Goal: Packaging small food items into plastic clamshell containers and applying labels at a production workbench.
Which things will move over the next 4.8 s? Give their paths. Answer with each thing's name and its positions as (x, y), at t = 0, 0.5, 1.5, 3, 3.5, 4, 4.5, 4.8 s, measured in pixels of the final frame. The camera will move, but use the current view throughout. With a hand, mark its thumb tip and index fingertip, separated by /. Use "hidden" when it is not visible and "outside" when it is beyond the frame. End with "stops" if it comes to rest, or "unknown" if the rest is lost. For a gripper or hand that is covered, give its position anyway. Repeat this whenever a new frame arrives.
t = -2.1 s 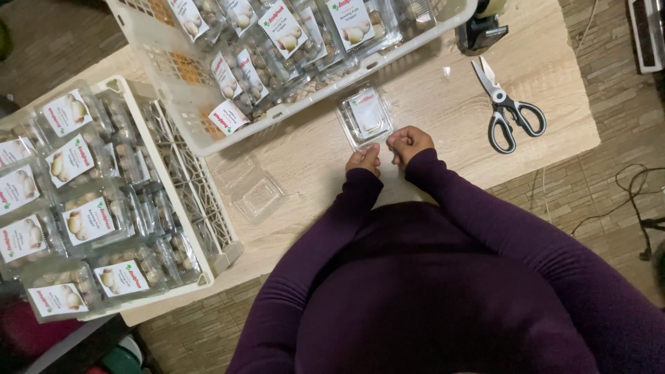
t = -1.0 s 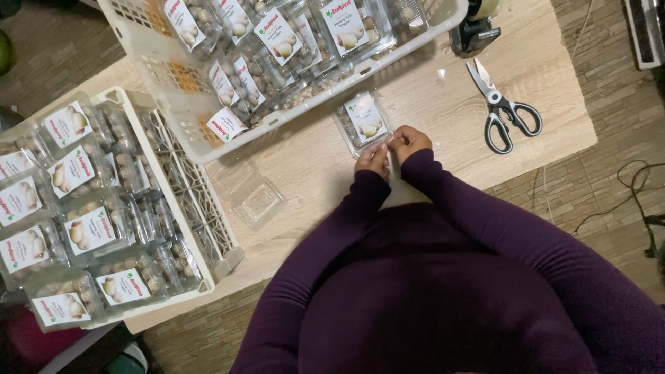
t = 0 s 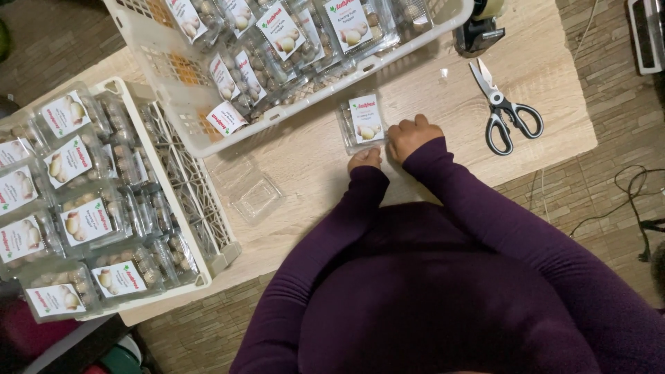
left hand: (378, 149)/(379, 152) (388, 168)/(382, 160) (387, 147)/(386, 137) (383, 150)/(382, 151) (381, 155)/(380, 160) (377, 159)/(380, 157) (371, 161)/(368, 159) (350, 162)/(348, 160)
right hand: (394, 137)/(401, 141) (399, 139)/(400, 137) (396, 141)/(394, 143) (389, 139)/(385, 143) (389, 150)/(384, 152) (384, 151)/(381, 154) (388, 148)/(386, 152) (394, 147)/(389, 149)

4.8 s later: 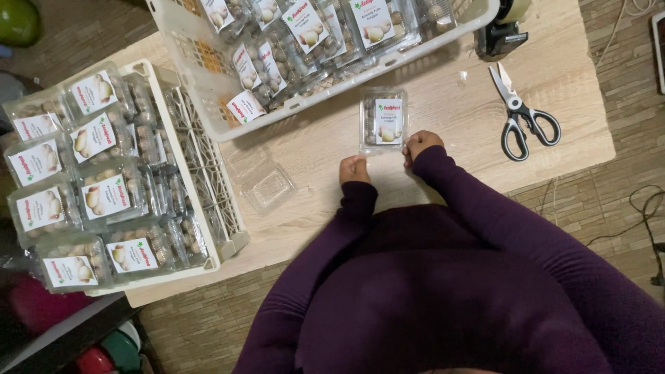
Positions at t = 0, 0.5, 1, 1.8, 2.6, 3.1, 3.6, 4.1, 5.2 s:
clear labeled clamshell container of garlic: (384, 119) (384, 117) (388, 120) (380, 111) (399, 125) stops
left hand: (363, 158)/(361, 157) (317, 159)/(314, 155) (328, 153)/(326, 152) (361, 157)/(365, 154) (350, 157)/(346, 153) (379, 158)/(379, 151) (345, 186)/(344, 177) (339, 183)/(343, 173) (337, 178)/(342, 181)
right hand: (408, 146)/(402, 147) (411, 143)/(405, 148) (417, 142)/(413, 143) (370, 146)/(367, 143) (360, 172)/(353, 161) (380, 175)/(377, 166) (460, 68)/(457, 64) (467, 57)/(465, 52) outside

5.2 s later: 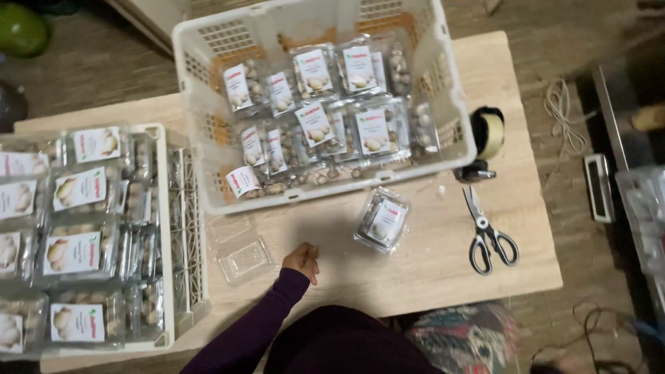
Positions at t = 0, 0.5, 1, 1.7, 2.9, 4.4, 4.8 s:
clear labeled clamshell container of garlic: (382, 220) (382, 220) (382, 220) (382, 232) (380, 247) (381, 251) (384, 243)
left hand: (314, 249)/(318, 252) (314, 247)/(318, 250) (323, 237)/(325, 245) (365, 209)/(367, 196) (374, 218)/(374, 208) (404, 238)/(402, 234) (352, 205)/(356, 205)

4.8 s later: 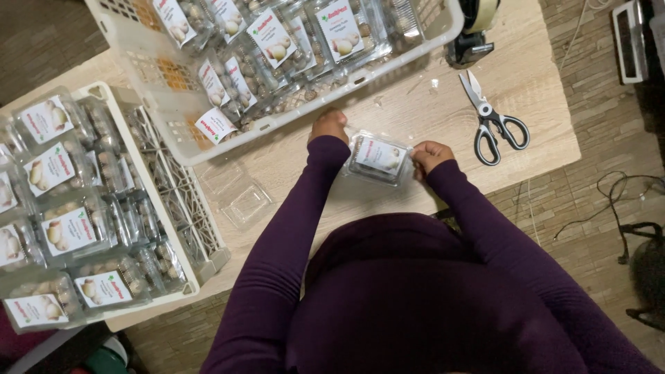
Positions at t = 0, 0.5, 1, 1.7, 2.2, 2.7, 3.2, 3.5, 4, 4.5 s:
clear labeled clamshell container of garlic: (379, 159) (390, 164) (382, 166) (382, 166) (383, 166) (394, 174) (398, 177) (391, 178) (378, 168) (380, 168)
left hand: (339, 127)/(344, 127) (320, 125)/(318, 119) (334, 128)/(318, 125) (364, 150)/(350, 141) (370, 147)/(359, 136) (382, 154)/(375, 147) (384, 159)/(380, 152) (377, 154)/(373, 149) (359, 144)/(347, 136) (337, 138)/(331, 135)
right hand: (413, 156)/(410, 155) (425, 157)/(420, 157) (412, 132)/(408, 128) (373, 146)/(373, 147) (380, 143)/(380, 143) (393, 158)/(398, 151) (406, 160)/(408, 155) (434, 134)/(436, 133) (409, 130)/(399, 136) (375, 146)/(380, 146)

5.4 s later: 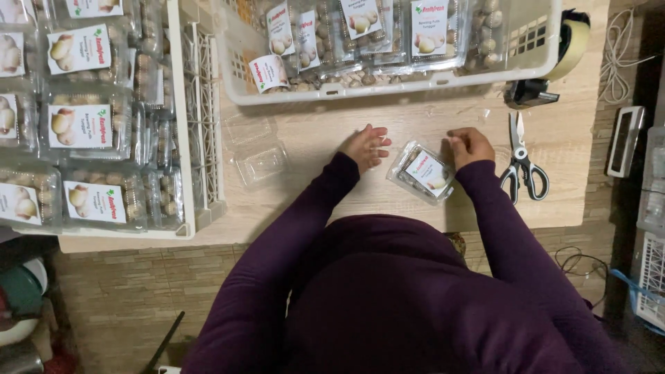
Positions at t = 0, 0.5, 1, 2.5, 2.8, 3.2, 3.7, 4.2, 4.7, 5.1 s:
left hand: (374, 124)/(384, 129) (371, 109)/(419, 133) (385, 134)/(385, 124) (393, 161)/(394, 154) (386, 168)/(385, 165) (386, 170)/(385, 168) (384, 164)/(383, 160) (387, 166)/(387, 161) (385, 170)/(384, 163) (385, 175)/(382, 157)
right hand: (451, 138)/(450, 134) (411, 144)/(402, 137) (483, 133)/(477, 125) (513, 110)/(513, 90) (508, 117)/(508, 115) (497, 117)/(492, 119) (467, 141)/(467, 144) (474, 147)/(464, 144) (441, 195)/(439, 198) (443, 189)/(443, 190)

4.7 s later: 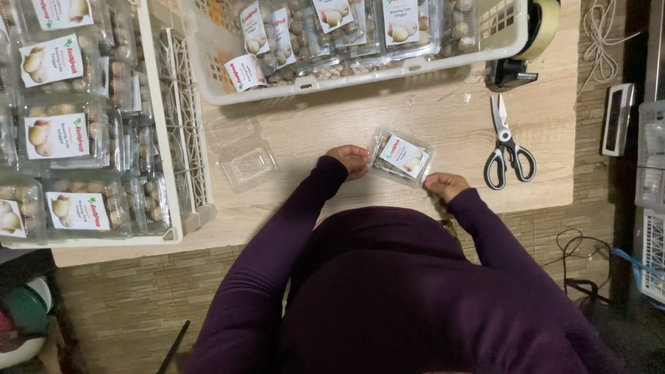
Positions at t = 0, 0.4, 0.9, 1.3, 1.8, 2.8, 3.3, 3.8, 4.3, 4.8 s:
clear labeled clamshell container of garlic: (402, 157) (405, 157) (409, 152) (408, 155) (401, 150) (386, 174) (388, 180) (386, 185) (382, 186) (388, 182)
left hand: (370, 162)/(369, 155) (371, 168)/(367, 150) (372, 162)/(366, 146) (381, 159)/(374, 150) (377, 155)/(376, 136) (376, 142)/(385, 120) (379, 149)/(379, 148) (383, 152)/(379, 151) (388, 151)/(384, 151) (379, 154)/(381, 152)
right hand: (427, 183)/(425, 186) (429, 178)/(429, 178) (432, 175)/(432, 174) (448, 158)/(453, 160) (388, 142)/(391, 123) (390, 147)/(391, 138) (390, 151)/(391, 144) (390, 141)/(392, 139) (391, 144)/(395, 141) (412, 136)/(415, 137)

